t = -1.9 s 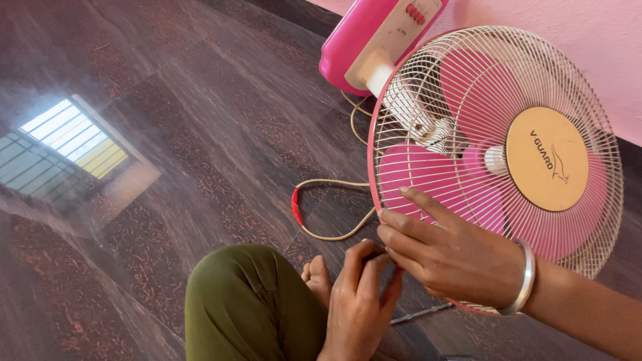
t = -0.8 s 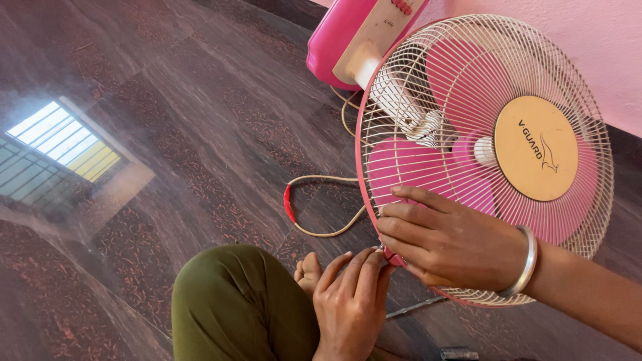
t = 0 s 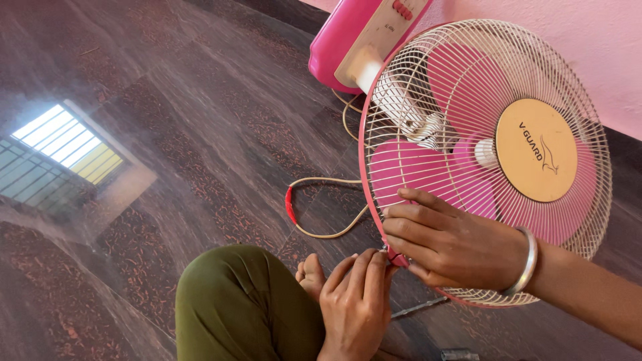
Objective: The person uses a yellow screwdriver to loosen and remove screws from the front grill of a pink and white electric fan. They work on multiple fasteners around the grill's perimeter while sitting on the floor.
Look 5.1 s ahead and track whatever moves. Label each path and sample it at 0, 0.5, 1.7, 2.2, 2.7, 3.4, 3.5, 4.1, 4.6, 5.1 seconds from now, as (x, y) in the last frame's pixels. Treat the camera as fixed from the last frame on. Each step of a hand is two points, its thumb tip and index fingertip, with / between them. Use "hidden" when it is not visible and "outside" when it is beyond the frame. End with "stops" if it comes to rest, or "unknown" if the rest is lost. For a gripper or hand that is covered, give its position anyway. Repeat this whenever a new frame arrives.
yellow screwdriver: hidden hidden hidden hidden hidden (391, 197) (367, 198) (378, 232) (361, 190) (356, 181)
small metal screw: (384, 249) (384, 250) (388, 249) (385, 243) (385, 244) (389, 237) (391, 237) stops
left hand: (391, 266)/(380, 250) (389, 268)/(380, 252) (392, 266)/(384, 250) (396, 259)/(382, 246) (396, 259)/(383, 246) (395, 255)/(386, 241) (391, 256)/(385, 242) (396, 260)/(388, 240) (393, 252)/(386, 232) (392, 253)/(386, 237)
right hand: (409, 267)/(385, 234) (410, 268)/(387, 237) (417, 286)/(400, 252) unknown

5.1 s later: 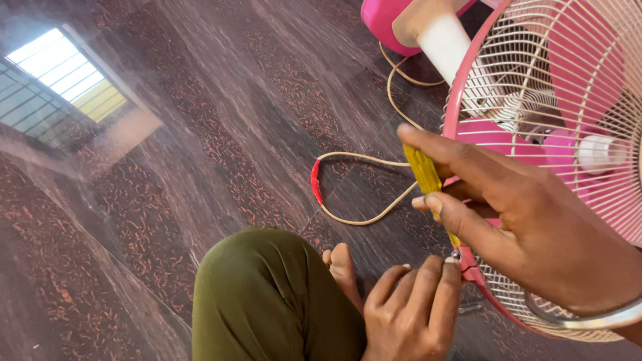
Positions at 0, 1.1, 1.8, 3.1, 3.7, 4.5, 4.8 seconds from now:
yellow screwdriver: (433, 193) (434, 205) (431, 206) (429, 215) (428, 215) (435, 213) (430, 215)
right hand: (436, 213)/(410, 131) (434, 208)/(409, 151) (420, 198)/(401, 149) (398, 187)/(387, 157) (396, 189)/(393, 161) (395, 181)/(385, 156) (394, 185)/(404, 165)

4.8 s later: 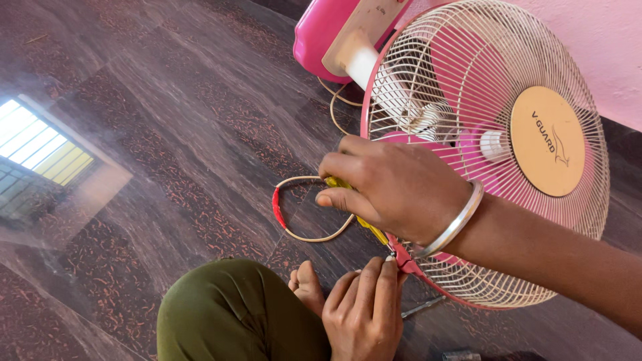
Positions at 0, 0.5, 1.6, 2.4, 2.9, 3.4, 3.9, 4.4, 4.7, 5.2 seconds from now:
yellow screwdriver: (364, 221) (368, 220) (372, 211) (369, 208) (375, 209) (375, 201) stops
right hand: (327, 200)/(337, 180) (325, 195)/(343, 178) (338, 189)/(348, 172) (346, 192)/(340, 171) (340, 182)/(350, 169) (352, 179)/(346, 162) (342, 182)/(349, 165) (347, 176)/(356, 162) (343, 179)/(355, 161) (353, 179)/(334, 163)

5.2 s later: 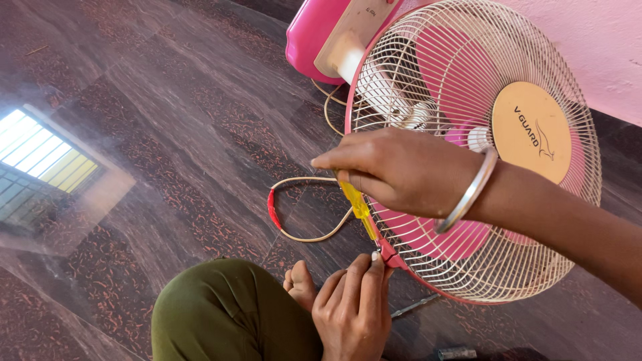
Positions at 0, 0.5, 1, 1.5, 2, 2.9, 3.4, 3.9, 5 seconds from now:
yellow screwdriver: (356, 202) (355, 211) (350, 201) (357, 216) (360, 202) (357, 200) (360, 205) (358, 202) (357, 216)
right hand: (333, 181)/(316, 166) (314, 192)/(327, 167) (335, 181)/(317, 161) (314, 194)/(333, 170) (333, 186)/(310, 155) (325, 178)/(337, 165) (321, 186)/(358, 166) (326, 180)/(335, 164) (317, 193)/(320, 165)

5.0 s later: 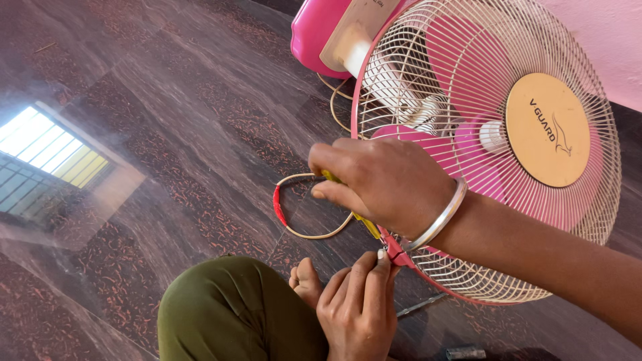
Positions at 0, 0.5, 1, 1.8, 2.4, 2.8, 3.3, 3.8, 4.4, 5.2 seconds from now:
yellow screwdriver: (361, 217) (364, 205) (360, 194) (367, 184) (367, 195) (367, 192) (370, 192) (365, 200) (358, 199) (354, 201)
right hand: (320, 193)/(323, 165) (335, 190)/(355, 167) (343, 170)/(346, 140) (373, 157)/(366, 131) (367, 173)/(362, 145) (372, 168)/(363, 141) (378, 170)/(368, 142) (352, 188)/(338, 153) (339, 186)/(324, 147) (334, 183)/(320, 149)

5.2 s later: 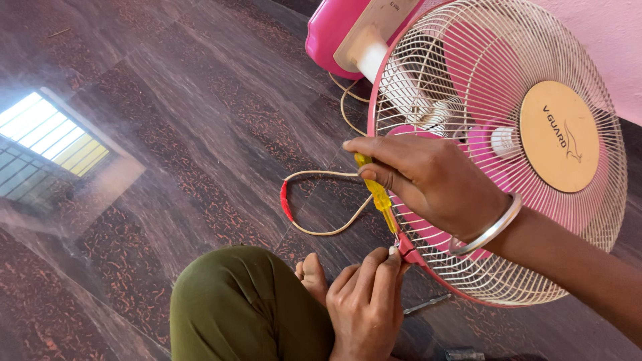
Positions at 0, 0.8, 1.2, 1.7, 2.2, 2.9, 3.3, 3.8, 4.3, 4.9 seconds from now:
right hand: (361, 177)/(349, 143) (361, 169)/(349, 139) (359, 171)/(348, 143) (354, 169)/(341, 150) (346, 176)/(355, 157) (350, 176)/(342, 152) (350, 176)/(343, 149) (349, 176)/(337, 156) (345, 165)/(346, 155) (342, 172)/(361, 150)

